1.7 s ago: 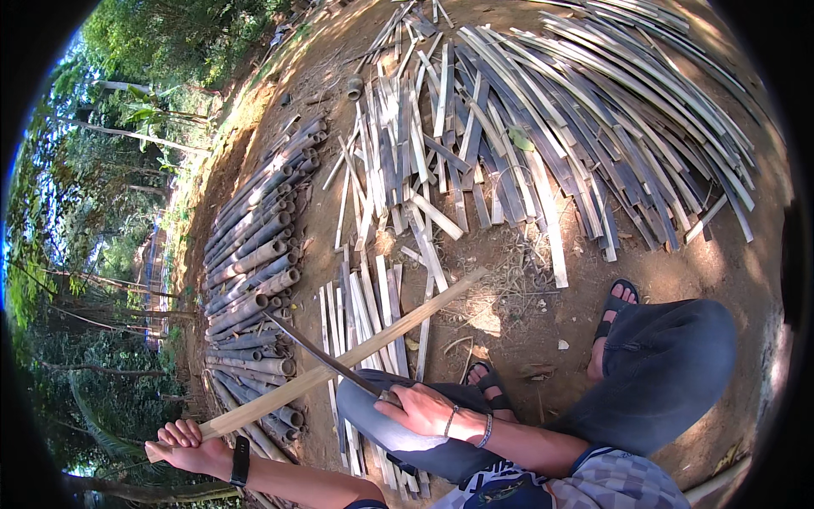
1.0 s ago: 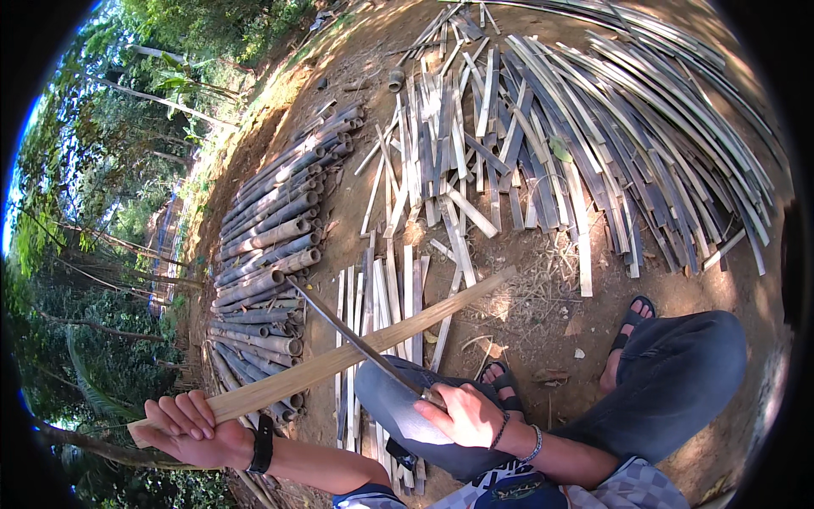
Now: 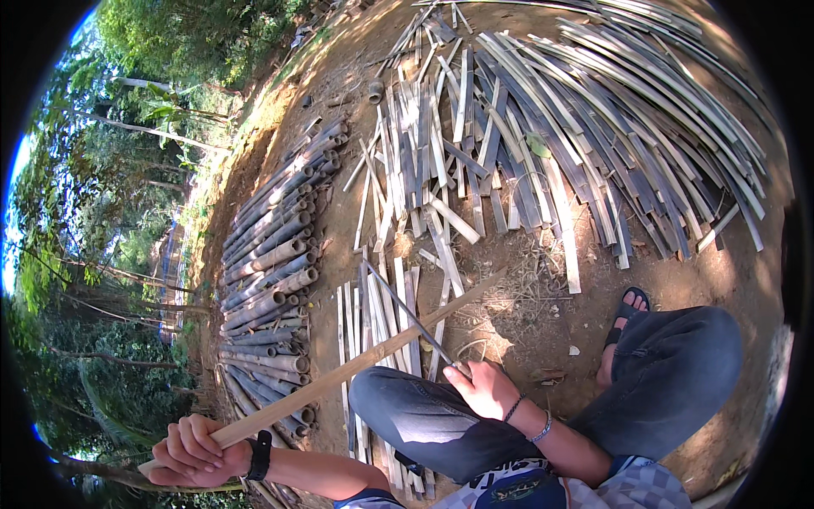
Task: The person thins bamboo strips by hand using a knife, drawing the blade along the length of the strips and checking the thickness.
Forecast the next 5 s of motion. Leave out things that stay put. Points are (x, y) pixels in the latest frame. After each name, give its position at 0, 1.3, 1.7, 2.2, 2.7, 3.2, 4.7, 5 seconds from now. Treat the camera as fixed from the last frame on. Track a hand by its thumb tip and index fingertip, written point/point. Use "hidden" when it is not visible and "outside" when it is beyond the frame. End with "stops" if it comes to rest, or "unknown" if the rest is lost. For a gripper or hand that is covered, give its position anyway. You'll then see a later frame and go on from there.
machete knife with wooden handle: (422, 331) (403, 342) (397, 343) (429, 325) (442, 321) (432, 322) (481, 307) (476, 303)
left hand: (150, 472)/(188, 471) (149, 461)/(186, 462) (148, 458)/(185, 458) (152, 454)/(186, 456) stops
right hand: (445, 373)/(466, 384) (433, 381)/(451, 388) (433, 380)/(453, 390) (451, 360)/(468, 376) (454, 352)/(469, 366) (449, 363)/(464, 374) (479, 336)/(489, 354) (482, 334)/(493, 346)

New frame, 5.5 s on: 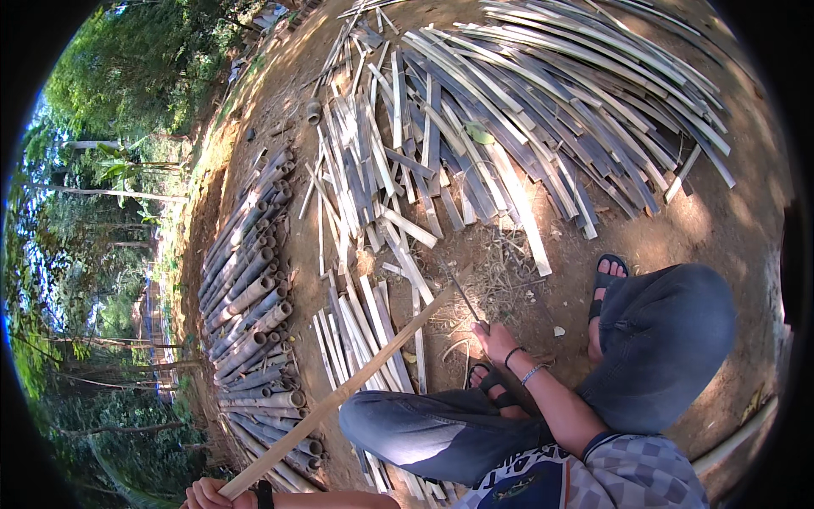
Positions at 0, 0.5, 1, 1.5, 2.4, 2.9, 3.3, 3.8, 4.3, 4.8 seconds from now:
split bamboo strip: (343, 392) (348, 391) (345, 391) (346, 389) (356, 422) (345, 406) (350, 402) (343, 399) stops
machete knife with wooden handle: (469, 305) (469, 307) (463, 308) (475, 305) (445, 341) (392, 372) (443, 348) (398, 358) (364, 390) (367, 386)
right hand: (467, 330)/(482, 343) (472, 328)/(486, 345) (473, 332)/(487, 347) (479, 326)/(494, 342) (454, 368)/(470, 384) (429, 406)/(448, 408) (448, 375)/(462, 391) (425, 400)/(439, 402) (412, 429)/(430, 427) (413, 426)/(433, 420)

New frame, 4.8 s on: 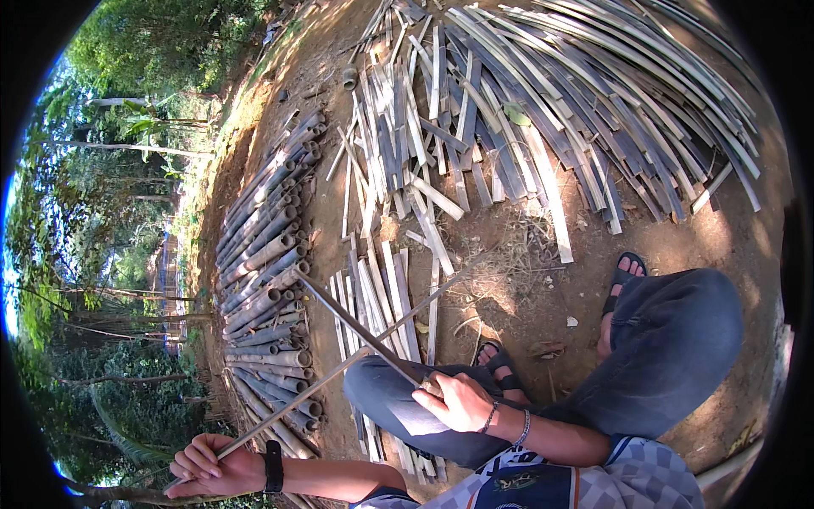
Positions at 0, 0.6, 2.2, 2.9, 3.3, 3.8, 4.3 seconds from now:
machete knife with wooden handle: (379, 347) (420, 319) (426, 318) (486, 294) (489, 293) (404, 338) (459, 298)
left hand: (171, 493)/(195, 479) (174, 495)/(199, 482) (176, 488)/(198, 475) (175, 487)/(198, 476) (179, 495)/(204, 481) (190, 507)/(214, 494) outside/(217, 498)
right hand: (419, 393)/(439, 391) (437, 365)/(453, 375) (448, 357)/(462, 359) (485, 320)/(492, 339) (484, 318)/(489, 342) (428, 378)/(446, 384) (467, 336)/(479, 350)

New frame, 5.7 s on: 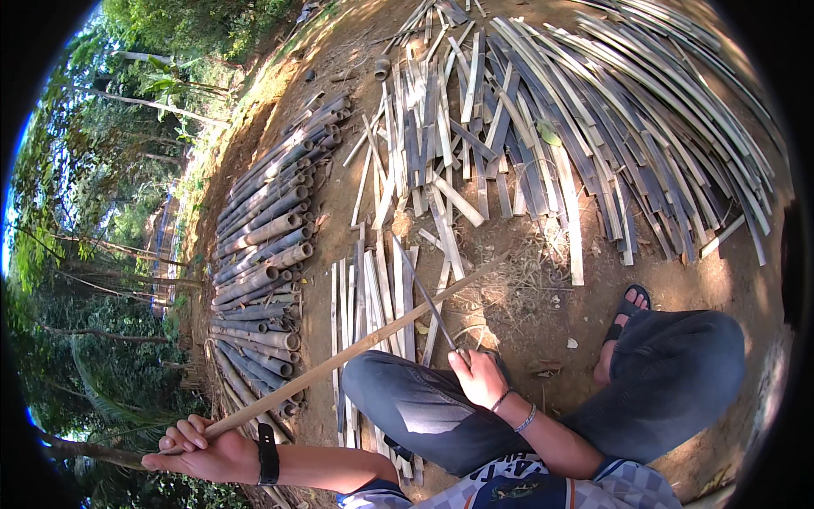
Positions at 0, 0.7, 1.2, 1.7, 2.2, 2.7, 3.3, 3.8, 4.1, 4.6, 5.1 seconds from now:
split bamboo strip: (348, 352) (357, 341) (357, 336) (356, 334) (360, 331) (355, 336) (357, 338) (348, 338) (350, 339) (348, 340) (355, 337)
machete knife with wooden handle: (434, 312) (429, 309) (453, 293) (478, 287) (512, 287) (466, 284) (423, 309) (394, 328) (422, 311) (405, 320) (454, 301)
left hand: (151, 466)/(176, 444) (150, 448)/(174, 430) (151, 436)/(173, 420) (151, 424)/(175, 412) (148, 433)/(172, 416) (153, 430)/(176, 416) (160, 436)/(181, 420) (159, 438)/(170, 409) (158, 446)/(171, 418) (156, 444)/(169, 418) (160, 442)/(175, 413)
right hand: (451, 356)/(462, 365) (449, 348)/(457, 356) (469, 325)/(480, 332) (484, 316)/(495, 330) (508, 309)/(512, 331) (472, 325)/(479, 351) (441, 355)/(454, 358) (423, 367)/(441, 370) (438, 355)/(451, 364) (436, 362)/(453, 368) (457, 334)/(466, 349)

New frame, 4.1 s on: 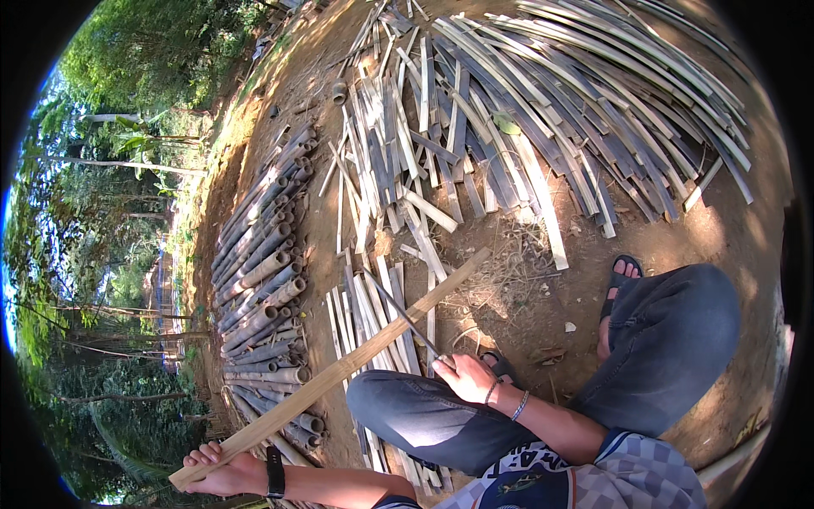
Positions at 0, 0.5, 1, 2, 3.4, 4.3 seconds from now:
machete knife with wooden handle: (411, 324) (397, 336) (442, 309) (411, 324) (444, 307) (431, 311)
left hand: (185, 488)/(193, 461) (183, 486)/(191, 461) (187, 484)/(196, 456) (184, 481)/(193, 454) (175, 469)/(187, 443) (174, 470)/(185, 442)
right hand: (433, 364)/(450, 370) (433, 371)/(453, 374) (450, 340)/(464, 353) (442, 360)/(460, 365) (453, 338)/(466, 352) (454, 343)/(471, 350)

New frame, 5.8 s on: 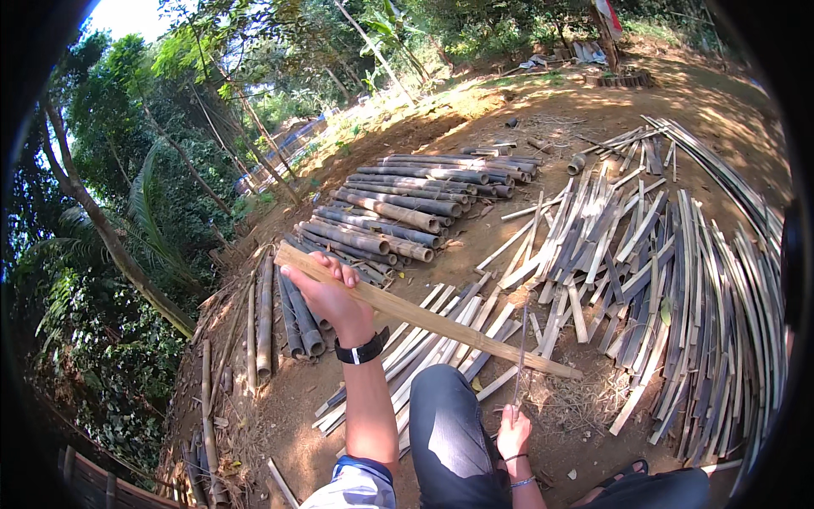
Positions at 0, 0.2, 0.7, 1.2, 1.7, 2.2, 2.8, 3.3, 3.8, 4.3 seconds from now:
split bamboo strip: (439, 324) (428, 312) (384, 288) (517, 267) (639, 287) (681, 235) (716, 251) (682, 277) (435, 290) (377, 382)
machete knife with wooden handle: (520, 369) (587, 374) (600, 362) (595, 323) (661, 245) (709, 176) (740, 175) (717, 187) (591, 243) (648, 351)
left hand: (282, 270)/(323, 265) (290, 253)/(329, 247) (230, 303)/(253, 284) (347, 335)/(366, 315) (447, 339)/(472, 324) (532, 314)/(568, 305) (598, 332)/(616, 342) (612, 358)/(577, 291) (396, 335)/(379, 335) (353, 420)/(343, 417)
right hand: (508, 407)/(506, 420) (574, 397)/(559, 417) (589, 391)/(576, 409) (596, 339)/(573, 342) (659, 283)/(636, 280) (697, 220)/(695, 223) (730, 233)/(726, 228) (720, 243)/(714, 236) (615, 285)/(614, 282) (653, 379)/(662, 377)

